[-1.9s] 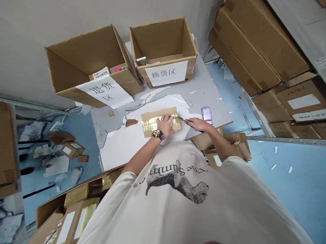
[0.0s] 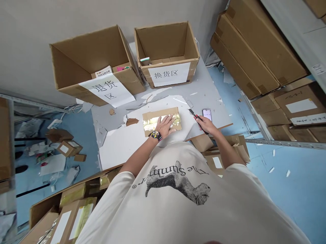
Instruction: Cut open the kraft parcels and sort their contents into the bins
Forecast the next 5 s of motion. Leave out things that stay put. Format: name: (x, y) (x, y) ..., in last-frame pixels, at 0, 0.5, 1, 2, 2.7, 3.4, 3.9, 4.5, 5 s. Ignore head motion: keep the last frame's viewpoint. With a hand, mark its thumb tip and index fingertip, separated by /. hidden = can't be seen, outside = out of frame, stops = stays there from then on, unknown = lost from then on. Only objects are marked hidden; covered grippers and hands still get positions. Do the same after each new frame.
red and black utility knife: (197, 118) (181, 114) (183, 116) (188, 119) (189, 105) (159, 118) (133, 124) (143, 129) (146, 127)
left hand: (175, 130)/(176, 118) (170, 122)/(169, 110) (170, 120)/(170, 109) (170, 117)/(169, 109) (171, 118)/(169, 110) (160, 116)/(163, 114) (133, 124)/(135, 124) (142, 129)/(143, 129) (145, 129)/(146, 128)
right hand: (195, 119)/(196, 122) (176, 123)/(180, 112) unknown

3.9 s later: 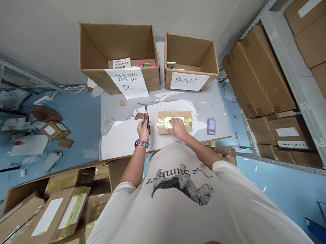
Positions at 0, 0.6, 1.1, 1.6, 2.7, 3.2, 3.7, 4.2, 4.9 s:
red and black utility knife: (146, 119) (153, 125) (156, 124) (148, 129) (148, 130) (148, 129) (146, 130) (147, 129) (147, 132)
left hand: (148, 118)/(147, 119) (153, 125)/(152, 125) (156, 126)/(156, 125) (149, 130)/(149, 128) (146, 132)/(150, 129) (145, 130)/(149, 128) (144, 132)/(148, 131) (144, 131)/(148, 128) (145, 134)/(148, 130)
right hand: (169, 128)/(168, 122) (165, 130)/(168, 123) (159, 130)/(164, 121) (161, 134)/(162, 124) (162, 135)/(163, 125) (162, 136)/(162, 127) (162, 136)/(162, 124) (161, 134)/(161, 124) (158, 131)/(161, 125)

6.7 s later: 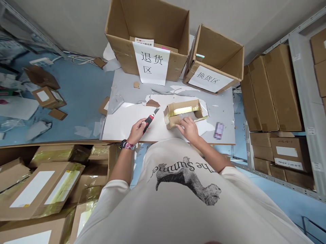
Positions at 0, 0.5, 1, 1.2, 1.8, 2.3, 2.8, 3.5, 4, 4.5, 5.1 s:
red and black utility knife: (149, 120) (157, 116) (152, 117) (150, 119) (157, 123) (158, 119) (156, 111) (165, 112) (167, 112) (158, 116) (157, 116)
left hand: (148, 122)/(149, 120) (160, 119)/(156, 114) (155, 122)/(152, 117) (153, 123)/(150, 118) (156, 128)/(157, 120) (157, 124)/(159, 116) (153, 118)/(153, 109) (170, 117)/(165, 113) (169, 116)/(166, 111) (158, 122)/(157, 120) (157, 122)/(153, 116)
right hand: (177, 124)/(176, 122) (176, 114)/(171, 104) (173, 116)/(165, 105) (174, 112)/(166, 106) (176, 112)/(168, 108) (175, 113)/(168, 110) (176, 112)/(169, 109) (194, 112)/(192, 110) (196, 119)/(194, 116) (198, 119)/(195, 116) (201, 113)/(197, 113)

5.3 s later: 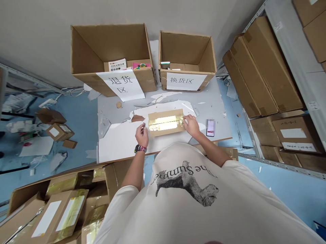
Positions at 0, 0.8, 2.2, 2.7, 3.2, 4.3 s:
small kraft box with yellow tape: (166, 123) (168, 124) (169, 129) (168, 129) (168, 123) (167, 119)
red and black utility knife: (143, 129) hidden (143, 138) stops
white foam wrapping sheet: hidden hidden (171, 128) (171, 128) (171, 128) (167, 120)
left hand: (147, 128)/(146, 124) (164, 133)/(160, 122) (169, 146)/(168, 137) (167, 135)/(168, 129) (163, 129)/(164, 118) (154, 126)/(154, 116)

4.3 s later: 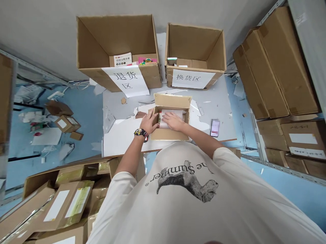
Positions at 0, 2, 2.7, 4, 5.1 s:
book with American flag cover: hidden (169, 115) (172, 102) (168, 107) (168, 114)
white foam wrapping sheet: (172, 119) (177, 119) (171, 117) (174, 135) (175, 141)
left hand: (158, 124)/(158, 114) (157, 124)/(159, 112) (158, 116)/(157, 110) (147, 109)/(147, 110) (142, 122)/(142, 125)
right hand: (168, 124)/(162, 120) (172, 120)/(174, 117) (181, 109)/(184, 104) (192, 106)/(192, 106) (197, 114)/(195, 111)

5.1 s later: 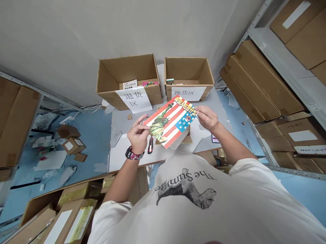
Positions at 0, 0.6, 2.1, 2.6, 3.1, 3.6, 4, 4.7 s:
small kraft box with yellow tape: (178, 138) (178, 138) (178, 138) (178, 138) (178, 138) (170, 119) (163, 122) (216, 129)
book with American flag cover: (170, 122) (170, 127) (144, 82) stops
white foam wrapping sheet: (178, 140) (180, 135) (178, 125) (176, 124) (173, 124) (171, 127) (173, 125) (202, 117)
left hand: (149, 127)/(149, 129) (153, 133)/(155, 129) (180, 137)/(180, 124) unknown
right hand: (195, 116)/(192, 114) (184, 112)/(182, 111) (190, 123)/(188, 121) (199, 123)/(198, 122) (202, 128)/(201, 127) (189, 128)/(189, 124) (192, 127)/(192, 126) (223, 128)/(222, 128)

